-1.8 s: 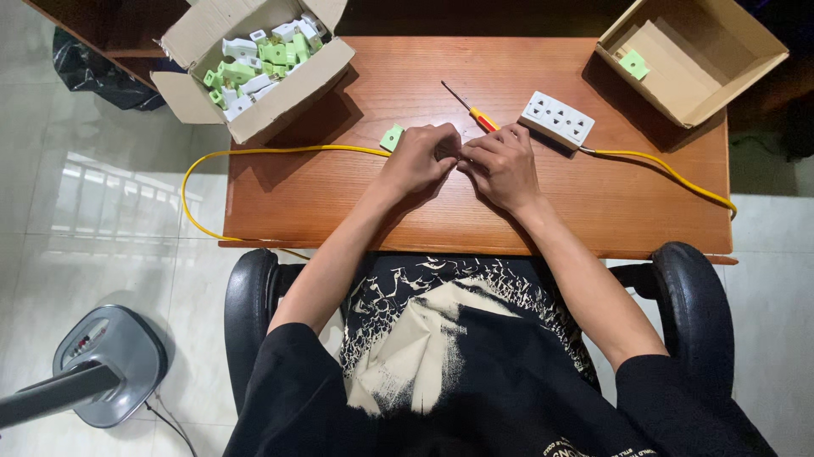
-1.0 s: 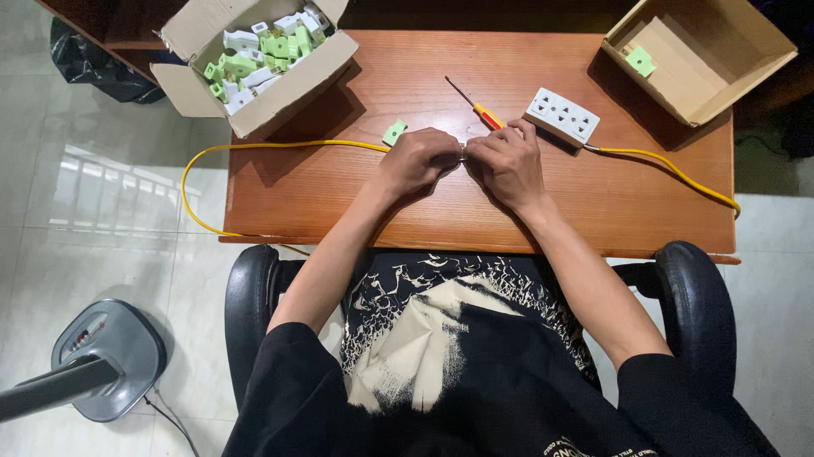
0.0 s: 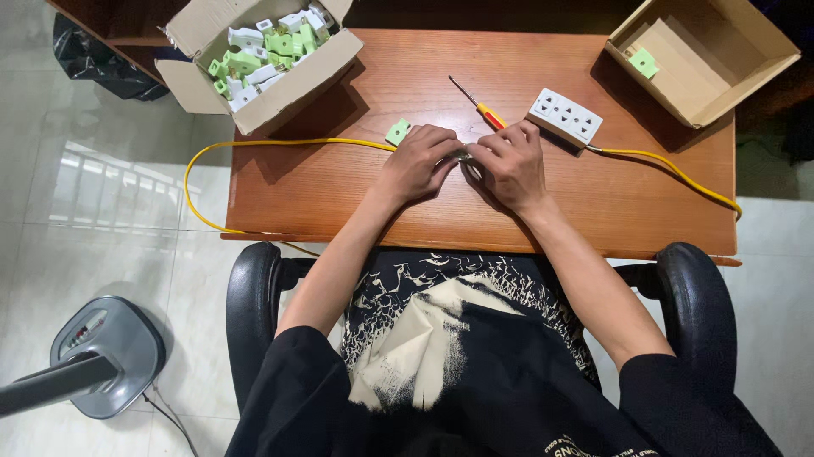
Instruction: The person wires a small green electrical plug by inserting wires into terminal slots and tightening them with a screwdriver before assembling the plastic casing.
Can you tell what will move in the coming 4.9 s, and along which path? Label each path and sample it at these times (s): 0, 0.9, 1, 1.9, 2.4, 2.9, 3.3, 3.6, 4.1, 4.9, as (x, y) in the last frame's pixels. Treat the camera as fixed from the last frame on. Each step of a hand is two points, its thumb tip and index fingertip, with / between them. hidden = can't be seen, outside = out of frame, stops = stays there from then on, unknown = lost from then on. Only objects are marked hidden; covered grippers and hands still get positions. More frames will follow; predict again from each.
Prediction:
left hand: (457, 160)/(463, 148) (458, 160)/(462, 151) (458, 160)/(462, 148) (446, 163)/(448, 161) (442, 156)/(448, 159) (463, 160)/(461, 148) (465, 160)/(457, 152) (456, 161)/(447, 161) (450, 161)/(444, 159) (413, 142)/(412, 111)

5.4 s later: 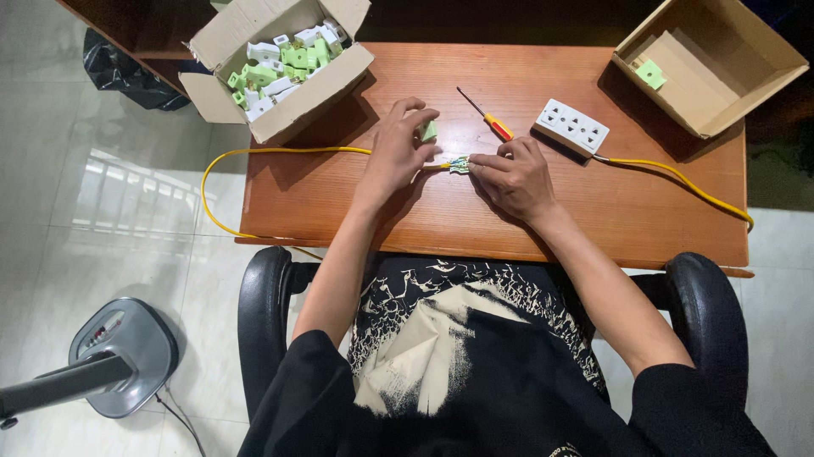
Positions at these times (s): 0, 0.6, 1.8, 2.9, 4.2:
green plug cover: (427, 131) (468, 160) (465, 162) (468, 165) (469, 154)
left hand: (439, 151)/(439, 119) (463, 180)/(467, 158) (461, 177)/(462, 154) (462, 180)/(461, 160) (468, 169)/(467, 154)
right hand: (477, 167)/(476, 173) (479, 169)/(477, 173) (480, 166)/(476, 173) (473, 176)/(471, 152) (465, 158)/(484, 124)

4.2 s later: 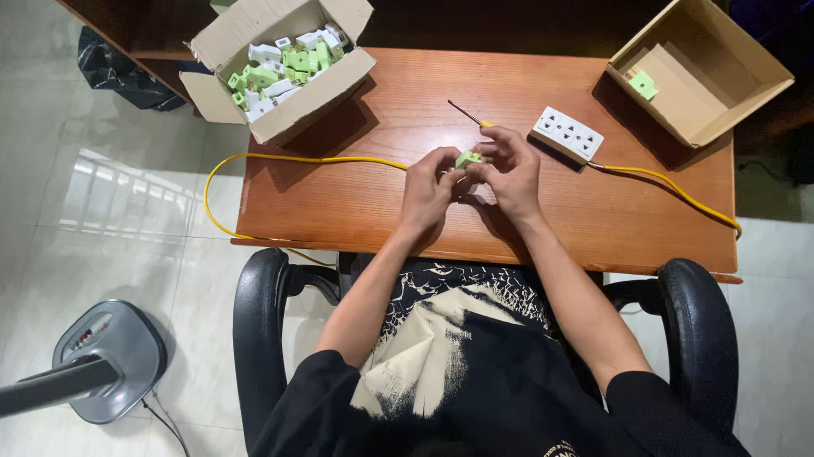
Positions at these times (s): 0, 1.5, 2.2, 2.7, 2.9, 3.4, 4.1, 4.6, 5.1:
green plug cover: (468, 159) (432, 168) (442, 159) (455, 154) (457, 153) (462, 151) stops
green plug body with prongs: (469, 163) (436, 173) (444, 161) (455, 155) (457, 155) (462, 153) stops
left hand: (466, 174)/(466, 159) (435, 171)/(436, 164) (442, 162)/(446, 156) (455, 160)/(453, 146) (459, 159)/(455, 147) (463, 161)/(461, 150) stops
right hand: (464, 163)/(483, 130) (455, 171)/(454, 158) (453, 156)/(455, 155) (465, 151)/(462, 149) (464, 153)/(460, 148) (471, 147)/(461, 143) (466, 150)/(471, 144) stops

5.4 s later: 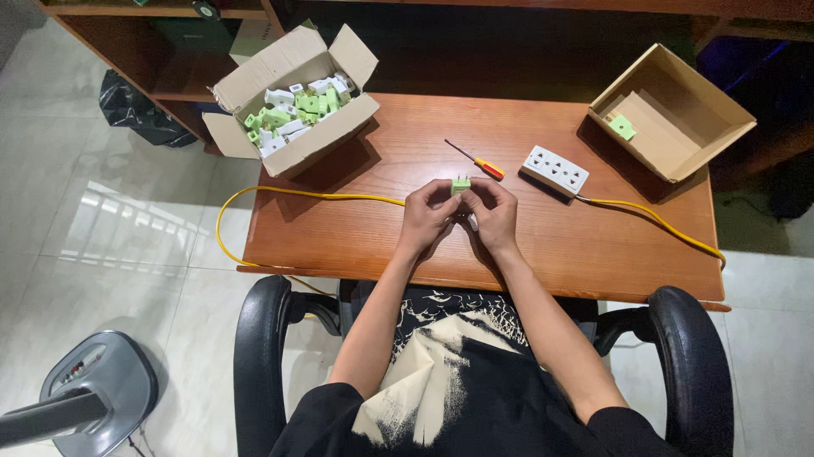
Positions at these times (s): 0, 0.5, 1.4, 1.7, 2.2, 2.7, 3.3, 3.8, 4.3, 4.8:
green plug cover: (460, 185) (460, 185) (461, 184) (460, 187) (458, 189) (458, 195) (456, 182) (451, 181) (449, 172) (418, 182)
green plug body with prongs: (460, 185) (460, 185) (461, 184) (460, 187) (458, 191) (458, 196) (456, 183) (451, 181) (449, 172) (418, 183)
left hand: (461, 199)/(459, 186) (461, 197)/(458, 184) (461, 199)/(459, 183) (458, 199)/(457, 184) (458, 200)/(458, 182) (462, 203)/(465, 183) (456, 193)/(455, 175) (450, 188)/(451, 168) (451, 176)/(448, 166) (418, 186)/(418, 174)
right hand: (461, 188)/(465, 179) (463, 188)/(466, 180) (459, 192)/(466, 182) (460, 193)/(464, 183) (455, 199)/(455, 187) (454, 209)/(458, 190) (450, 189)/(452, 181) (452, 183)/(455, 180) (480, 171)/(476, 166) (456, 195)/(457, 184)

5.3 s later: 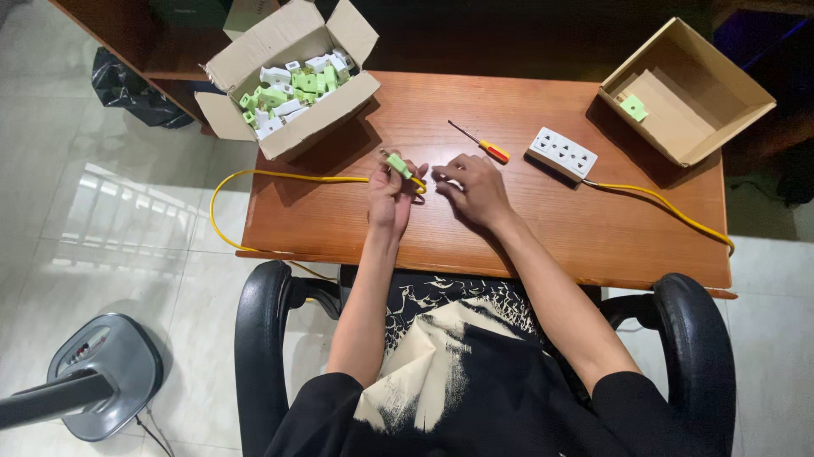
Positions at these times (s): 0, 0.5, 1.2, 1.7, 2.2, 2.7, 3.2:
green plug cover: (398, 165) (439, 170) (446, 167) (455, 166) (445, 156) (451, 159) (453, 158)
green plug body with prongs: (398, 166) (439, 173) (446, 167) (455, 166) (445, 156) (453, 159) (453, 160)
red and yellow screwdriver: (482, 143) (482, 143) (482, 143) (482, 143) (483, 141) (487, 165) (497, 186)
left hand: (397, 166)/(399, 155) (440, 174)/(440, 165) (445, 175)/(444, 160) (456, 174)/(453, 167) (447, 163)/(445, 159) (455, 168)/(447, 157) (457, 173)/(447, 159)
right hand: (435, 184)/(436, 173) (452, 163)/(449, 161) (456, 167)/(451, 160) (470, 161)/(468, 151) (476, 172)/(479, 159) (484, 171)/(483, 165) (499, 187)/(494, 182)

